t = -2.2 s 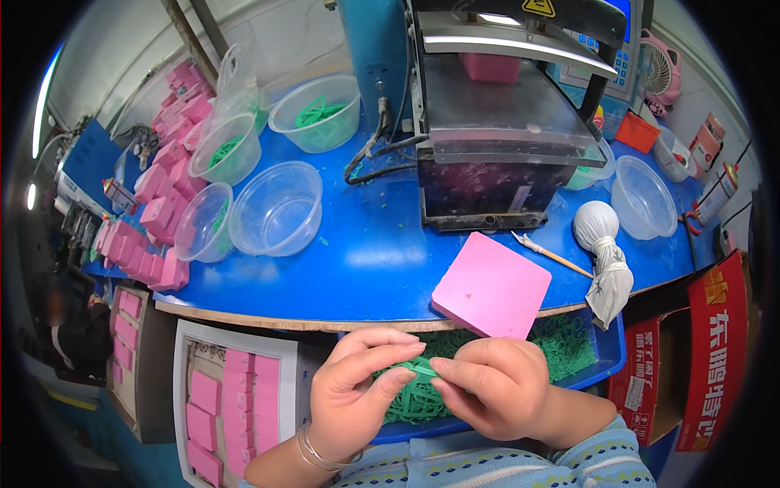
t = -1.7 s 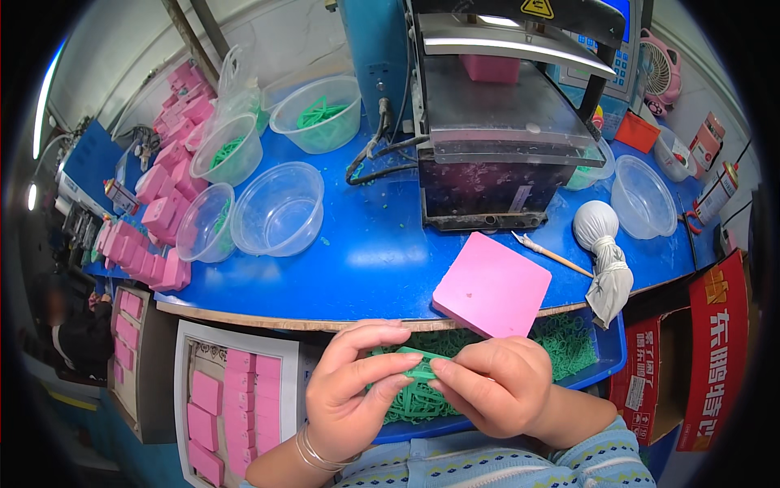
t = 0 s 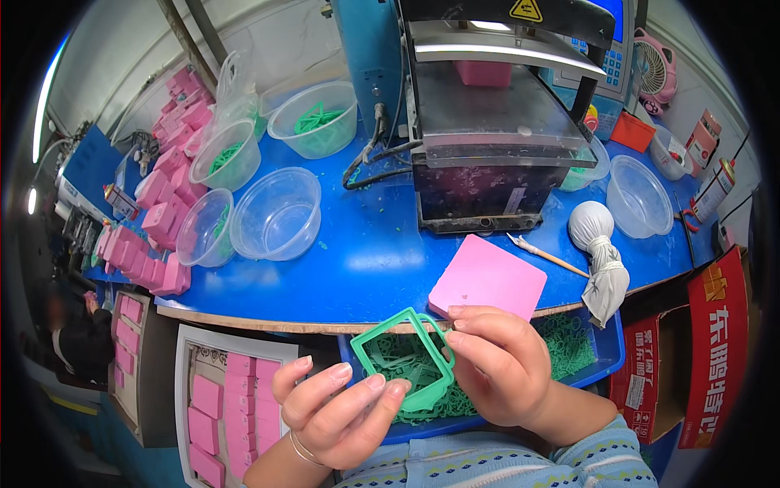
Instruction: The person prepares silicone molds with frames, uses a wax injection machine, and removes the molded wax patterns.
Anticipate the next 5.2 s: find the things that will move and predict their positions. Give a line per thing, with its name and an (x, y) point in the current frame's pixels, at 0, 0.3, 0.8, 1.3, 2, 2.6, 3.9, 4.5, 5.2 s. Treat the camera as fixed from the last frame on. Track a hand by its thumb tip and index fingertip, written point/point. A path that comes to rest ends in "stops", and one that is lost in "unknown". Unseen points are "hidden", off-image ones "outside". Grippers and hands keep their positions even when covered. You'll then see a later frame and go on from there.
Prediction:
square green wax frame: (403, 359) (403, 358) (323, 230) (295, 108) (287, 108) (302, 102) hidden hidden hidden
large pink silicone mold: (487, 282) (487, 282) (475, 286) (483, 284) (481, 294) (483, 291) (486, 279) (485, 321) (443, 285)
left hand: (400, 390)/(399, 394) (402, 391)/(399, 394) (297, 226)/(297, 226) (279, 99)/(281, 105) (275, 108)/(272, 103) (295, 106)/(290, 104) (305, 128)/(295, 102) (447, 336)/(447, 301) (402, 297)/(416, 273)
right hand: (452, 353)/(453, 334) (450, 351)/(452, 331) (467, 363)/(484, 298) (477, 355)/(485, 308) (470, 361)/(481, 318) (477, 354)/(485, 315) (504, 331)/(504, 278) (501, 315)/(496, 282) (466, 325)/(461, 306)

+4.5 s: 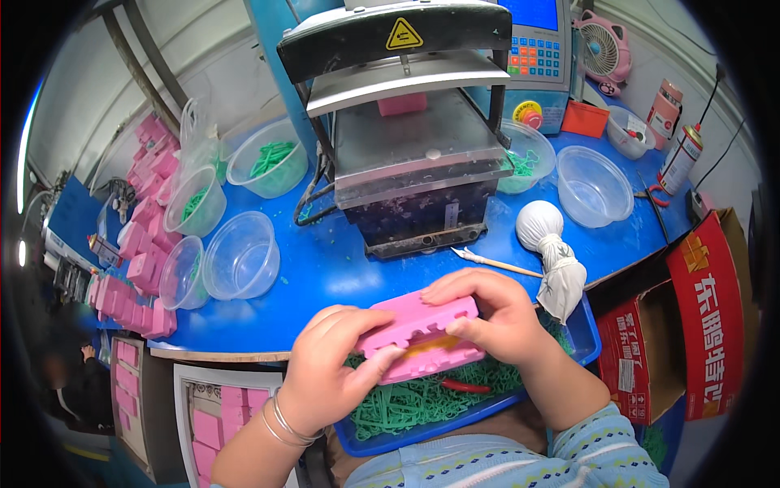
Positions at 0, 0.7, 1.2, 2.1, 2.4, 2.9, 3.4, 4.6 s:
large pink silicone mold: (420, 338) (379, 313) (377, 309) (377, 289) (378, 299) (375, 292) (375, 305) (382, 305)
white cloth powder bag: (550, 253) (550, 253) (550, 253) (388, 348) (410, 339) (389, 323) (466, 275) (477, 324)
left hand: (394, 353)/(387, 322) (350, 322)/(356, 300) (404, 375)/(342, 282) (404, 375)/(334, 280) (407, 380)/(331, 280) (408, 380)/(330, 277) (403, 379)/(315, 273) (401, 377)/(328, 282)
right hand: (444, 328)/(437, 297) (413, 341)/(402, 325) (446, 371)/(427, 349) (433, 369)/(401, 350) (460, 359)/(433, 337) (436, 345)/(405, 325) (481, 313)/(471, 288) (511, 352)/(500, 320)

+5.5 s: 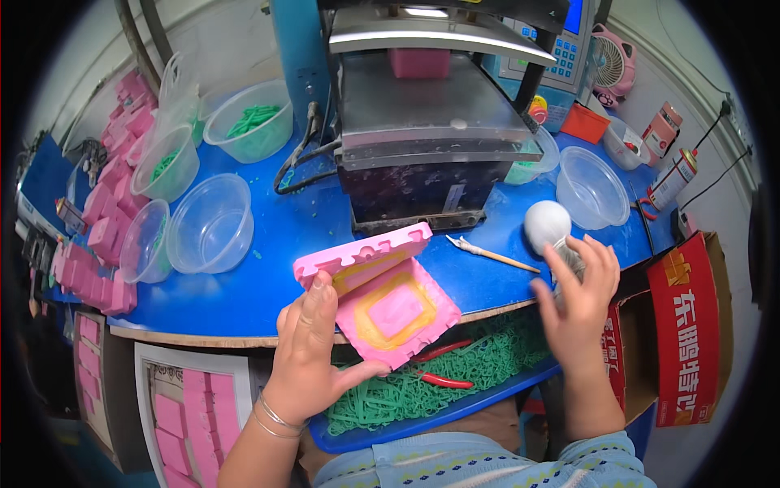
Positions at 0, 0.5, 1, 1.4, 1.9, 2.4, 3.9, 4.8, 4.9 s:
large pink silicone mold: (380, 296) (377, 287) (400, 371) (402, 398) (396, 379) (410, 414) (195, 343) (422, 401) (426, 418)
clear plastic plate: (433, 124) (433, 124) (433, 124) (433, 124) (433, 124) (433, 124) (468, 286) (413, 334) (415, 357)
small pink silicone mold: (419, 62) (419, 62) (419, 62) (419, 62) (419, 62) (419, 62) (450, 175) (349, 284) (349, 284)
left hand: (384, 372)/(332, 278) (396, 356)/(318, 254) (400, 418)/(401, 354) (402, 434)/(401, 378) (387, 392)/(360, 355) (395, 471)/(402, 392) (283, 434)/(183, 279) (404, 428)/(435, 410) (414, 436)/(436, 422)
right hand: (541, 288)/(555, 249) (409, 307)/(412, 217) (435, 405)/(420, 356) (446, 410)/(421, 375) (416, 392)/(422, 351) (477, 416)/(420, 379) (535, 344)/(467, 307) (447, 443)/(411, 420) (446, 442)/(418, 430)

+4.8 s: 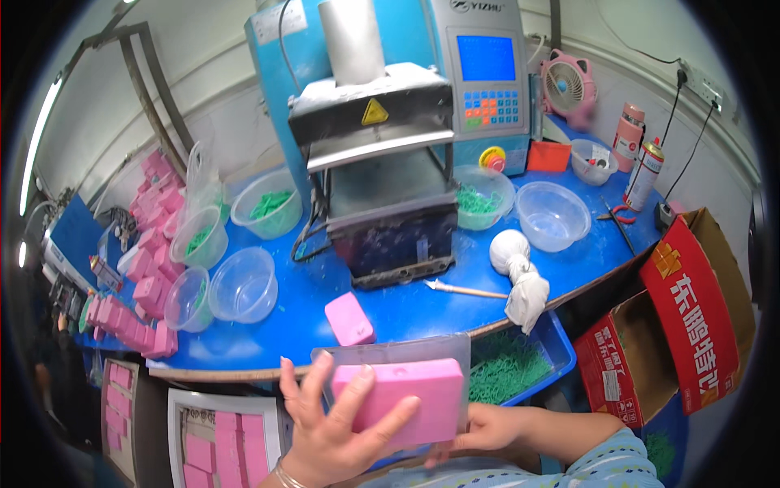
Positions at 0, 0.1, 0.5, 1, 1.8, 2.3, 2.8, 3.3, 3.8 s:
large pink silicone mold: (402, 400) (408, 415) (390, 437) (378, 408) (382, 418) (402, 324) (385, 170) (379, 168) hidden
clear plastic plate: (396, 354) (402, 374) (400, 407) (397, 409) (397, 406) (415, 399) (387, 215) (385, 202) (389, 211)
left hand: (398, 433)/(410, 404) (409, 440)/(416, 417) (407, 457)/(367, 442) (400, 437)/(393, 410) (390, 439)/(402, 429) (339, 387)/(293, 340) (382, 340)/(333, 286) (376, 339)/(330, 282) (371, 339)/(329, 283)
right hand: (441, 449)/(408, 431) (443, 451)/(418, 442) (443, 459)/(418, 448) (434, 453)/(417, 450) (435, 451)/(428, 455) (496, 405)/(438, 379) (459, 202)/(432, 203) (452, 189)/(429, 222) (435, 190)/(419, 224)

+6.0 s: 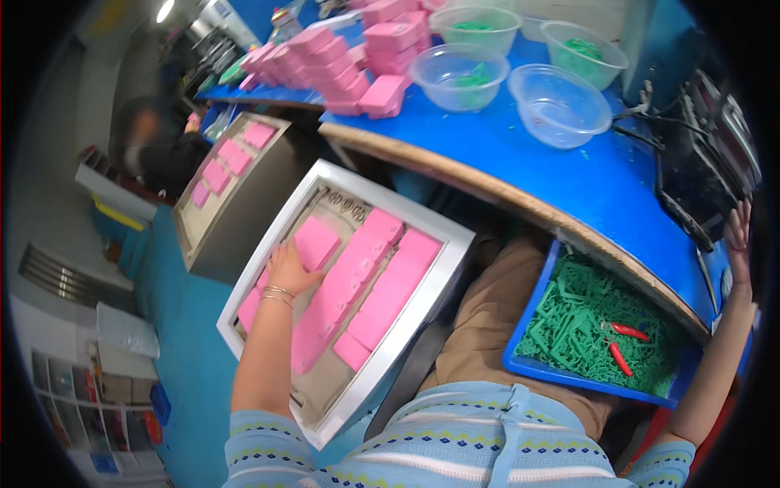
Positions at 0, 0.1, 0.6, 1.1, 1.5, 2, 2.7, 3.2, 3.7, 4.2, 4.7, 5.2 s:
medium pink silicone mold: (314, 243) (315, 243) (502, 264) (620, 337) (636, 337) (628, 327) (657, 243) (653, 241) (647, 230) (632, 230) (660, 260) (682, 246)
rectangular green wax frame: hidden hidden hidden hidden hidden (638, 320) (670, 228) (667, 228) (662, 222) (663, 239) (703, 279) (689, 292)
left hand: (326, 276)/(297, 241) (319, 271)/(295, 232) (475, 318)/(485, 211) (593, 417)/(600, 296) (613, 392)/(605, 303) (581, 326)/(591, 310) (641, 183)/(624, 191) (645, 173)/(622, 190) (635, 159)/(616, 176) (625, 153)/(609, 169) (646, 217)/(639, 209) (648, 295)/(648, 277)

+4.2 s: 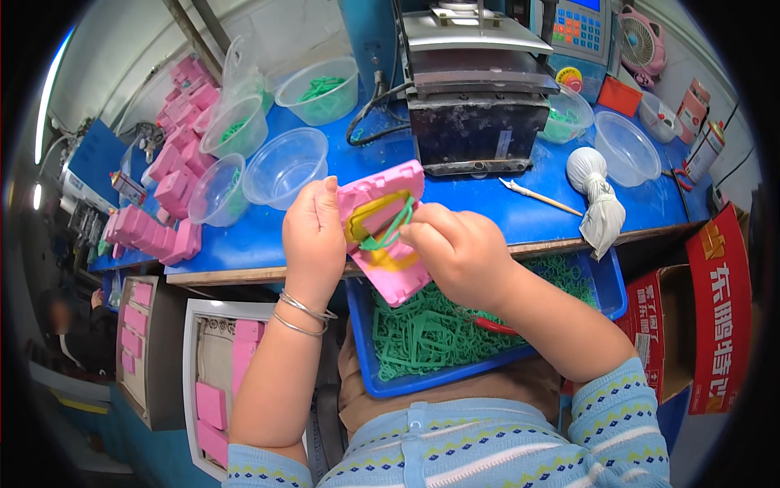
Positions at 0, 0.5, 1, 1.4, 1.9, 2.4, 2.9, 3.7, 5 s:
medium pink silicone mold: (385, 232) (408, 244) (414, 218) (414, 218) (424, 226) (442, 325) (446, 333) (447, 317) (475, 314)
rectangular green wax frame: (390, 228) (458, 227) (445, 254) (214, 116) (223, 127) stops
left hand: (331, 180)/(338, 198) (359, 225)/(367, 215) (408, 285)/(417, 262) (207, 138)/(216, 134) (407, 299)/(381, 208) (447, 356)/(421, 304) (441, 350)/(433, 308) (443, 331)/(421, 299) (451, 352)/(442, 326)
right hand: (421, 253)/(420, 238) (486, 258)/(491, 253) (496, 266)/(497, 263) (485, 254)/(492, 237) (454, 278)/(460, 225) (452, 344)/(477, 307) (453, 350)/(468, 309) (452, 325)/(461, 286) (499, 327)/(482, 291)

